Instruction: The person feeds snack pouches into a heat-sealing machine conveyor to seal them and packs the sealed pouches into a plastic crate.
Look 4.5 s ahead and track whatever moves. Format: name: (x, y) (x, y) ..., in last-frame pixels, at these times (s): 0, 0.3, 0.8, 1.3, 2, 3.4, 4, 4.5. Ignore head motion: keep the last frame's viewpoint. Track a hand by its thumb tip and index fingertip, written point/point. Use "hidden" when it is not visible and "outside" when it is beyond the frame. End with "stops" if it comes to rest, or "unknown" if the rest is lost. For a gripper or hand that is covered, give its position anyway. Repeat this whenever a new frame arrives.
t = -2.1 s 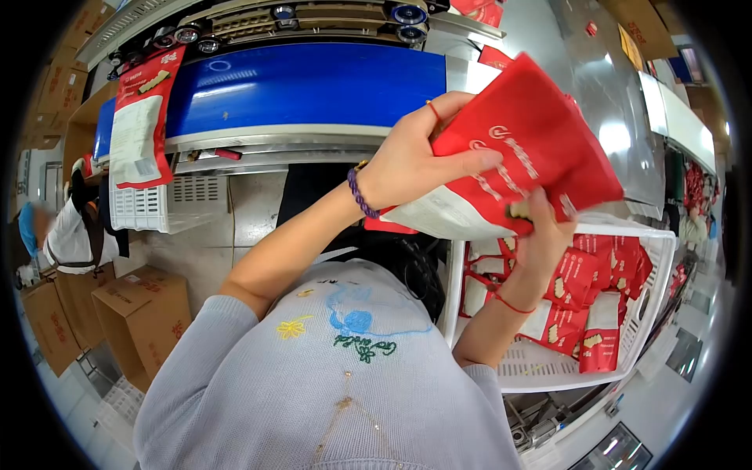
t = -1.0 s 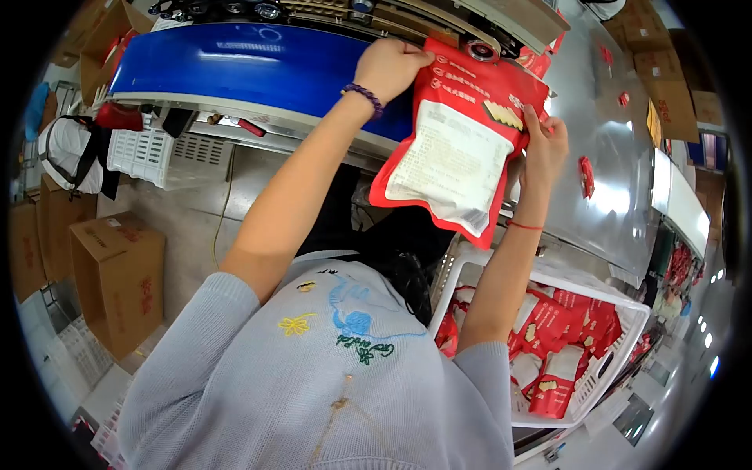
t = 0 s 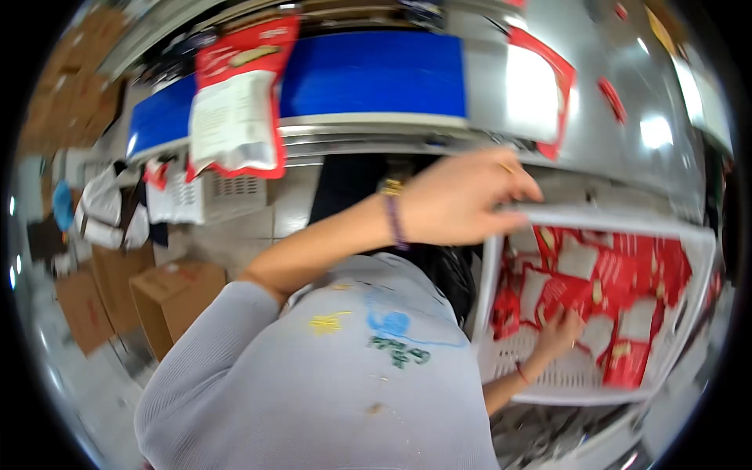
red snack pouch: (555, 298) (555, 286) (415, 145) (472, 75) (460, 83) (198, 114) stops
red snack pouch: hidden hidden hidden hidden hidden (572, 279) (502, 105) (465, 93)
left hand: (518, 220)/(530, 197) (539, 285)/(587, 230) (492, 132)/(473, 115) (460, 29)/(461, 44) (322, 34)/(330, 46) (552, 256)/(551, 229) (461, 41)/(460, 50) (421, 24)/(422, 43)
right hand: (563, 303)/(565, 310) (583, 305)/(594, 303) (589, 178)/(595, 159) (575, 69)/(586, 77) (518, 34)/(533, 46) (620, 287)/(605, 253) (590, 93)/(584, 90) (548, 47)/(564, 60)

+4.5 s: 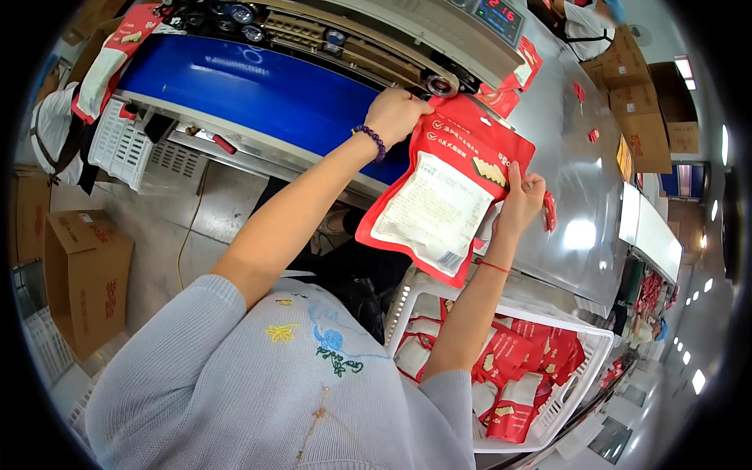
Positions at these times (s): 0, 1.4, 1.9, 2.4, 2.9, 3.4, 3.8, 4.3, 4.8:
red snack pouch: (447, 190) (353, 152) (353, 152) (353, 152) (353, 152) hidden hidden hidden hidden
red snack pouch: hidden (495, 341) (487, 325) (468, 208) (436, 182) (425, 184) stops
red snack pouch: (515, 407) (515, 407) (515, 407) (515, 407) (515, 407) (515, 407) (525, 406) (498, 335) (463, 227)
left hand: (430, 104)/(421, 119) (432, 229)/(427, 243) (475, 316)/(493, 286) (460, 138)/(449, 150) (413, 91)/(407, 102) (429, 174)/(427, 191) (466, 252)/(456, 266) (473, 322)/(494, 291) (450, 188)/(460, 185)
right hand: (517, 162)/(524, 176) (502, 353)/(506, 356) (508, 347)/(533, 338) (527, 192)/(521, 195) (501, 146)/(510, 161) (524, 291)/(509, 285) (506, 415)/(503, 417) (503, 358)/(532, 355) (492, 251)/(507, 245)

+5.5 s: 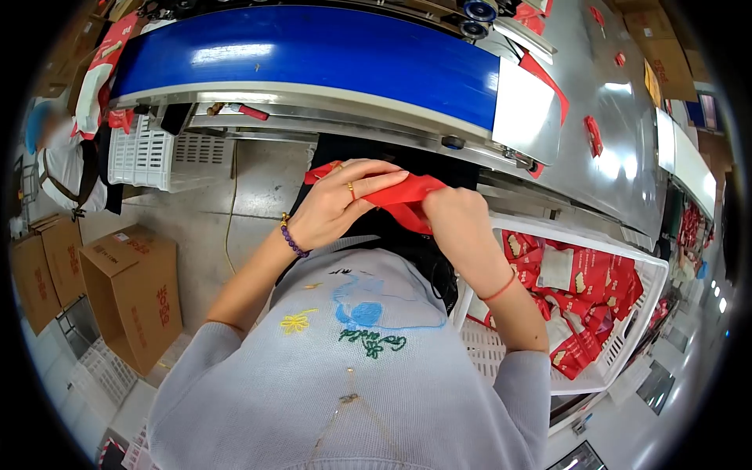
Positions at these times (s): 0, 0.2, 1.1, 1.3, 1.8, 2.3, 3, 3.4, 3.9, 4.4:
red snack pouch: (394, 192) (396, 188) (458, 138) (506, 133) (506, 124) (373, 81) (226, 62) stops
red snack pouch: hidden hidden (592, 268) (592, 268) (592, 268) (592, 268) (580, 271) (597, 297) (530, 151) (525, 112)
left hand: (376, 197)/(403, 173) (364, 184)/(390, 160) (426, 102)/(425, 94) (493, 60)/(496, 67) (483, 30)/(480, 38) outside/(377, 6) (523, 191)/(521, 204) (563, 257)/(580, 200) (525, 95)/(511, 92) (489, 35)/(482, 45)
right hand: (434, 210)/(438, 210) (415, 210)/(411, 199) (498, 155)/(505, 149) (571, 143)/(562, 135) (575, 94)/(585, 106) (501, 51)/(507, 62) (588, 267)/(583, 265) (613, 300)/(622, 299) (592, 154)/(591, 147) (573, 90)/(584, 112)

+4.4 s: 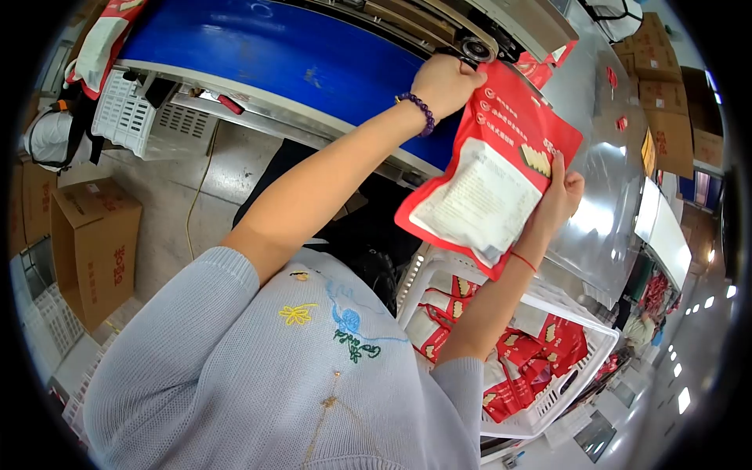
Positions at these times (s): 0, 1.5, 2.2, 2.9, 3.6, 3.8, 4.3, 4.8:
red snack pouch: (493, 170) (419, 164) (419, 164) hidden hidden hidden hidden hidden
red snack pouch: hidden (544, 328) (503, 269) (481, 172) (457, 165) stops
red snack pouch: hidden hidden hidden hidden (480, 315) (480, 315) (491, 315) (539, 290)
left hand: (484, 75)/(475, 84) (469, 279)/(460, 284) (486, 230)/(497, 211) (467, 71)/(457, 83) (468, 139)/(457, 147) (523, 216)/(514, 224) (499, 275)/(513, 260) (514, 273)/(528, 249)
right hand: (560, 152)/(565, 177) (549, 343)/(551, 343) (517, 273)/(537, 264) (550, 154)/(558, 163) (537, 242)/(539, 241) (504, 312)/(499, 320) (480, 324)/(484, 326) (543, 310)/(553, 302)

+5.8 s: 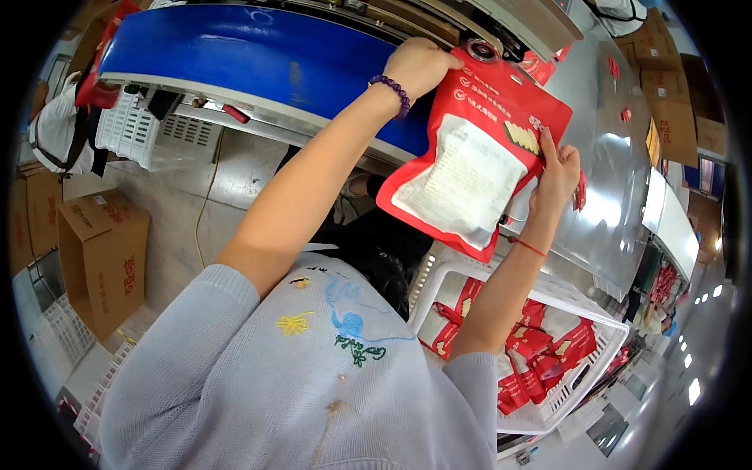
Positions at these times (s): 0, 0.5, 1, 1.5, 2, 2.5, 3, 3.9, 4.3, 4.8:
red snack pouch: (476, 159) (378, 113) (461, 189) (461, 189) (461, 189) (461, 189) hidden hidden hidden hidden
red snack pouch: hidden hidden (532, 337) (559, 362) (501, 238) (498, 176) (475, 159) (265, 94) stops
red snack pouch: (443, 334) (443, 334) (443, 334) (443, 334) hidden hidden hidden (448, 327) (477, 336) (521, 214)
left hand: (457, 59)/(446, 69) (320, 31)/(324, 51) (498, 247)/(489, 255) (503, 288)/(537, 267) (481, 205)/(476, 190) (486, 85)/(479, 105) (459, 47)/(442, 55) (474, 232)/(465, 244) (486, 326)/(530, 302) (520, 238)/(520, 221)
right hand: (549, 129)/(563, 155) (474, 75)/(477, 90) (526, 343)/(523, 363) (560, 392)/(563, 388) (536, 246)/(544, 232) (562, 168)/(567, 176) (550, 130)/(557, 148) (450, 332)/(464, 335) (489, 370)/(511, 361) (531, 265)/(552, 242)

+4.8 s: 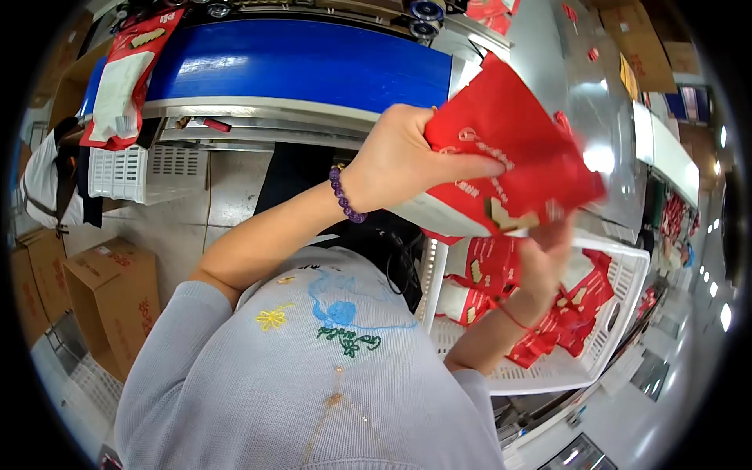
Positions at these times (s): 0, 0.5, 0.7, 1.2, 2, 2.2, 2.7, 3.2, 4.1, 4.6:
red snack pouch: (499, 159) (465, 135) (462, 131) (416, 102) (122, 83) (122, 83) (122, 83) (122, 83) hidden hidden
red snack pouch: (522, 349) (522, 349) (522, 349) (522, 349) (522, 349) (525, 336) (558, 341) (451, 237) (466, 124) (392, 100)
left hand: (485, 179)/(485, 158) (450, 75)/(433, 71) (440, 54)/(434, 63) (343, 16)/(349, 30) (470, 173)/(461, 191) (479, 204)/(466, 218) (471, 244)/(478, 228) (444, 217)/(456, 195) (434, 45)/(433, 54) (308, 38)/(311, 49)
right hand: (518, 217)/(542, 186) (532, 136)/(531, 129) (527, 115)/(530, 116) (476, 63)/(490, 78) (498, 302)/(494, 303) (512, 343)/(522, 359) (529, 345)/(543, 343) (550, 272)/(598, 250) (530, 104)/(539, 112) (454, 57)/(471, 70)

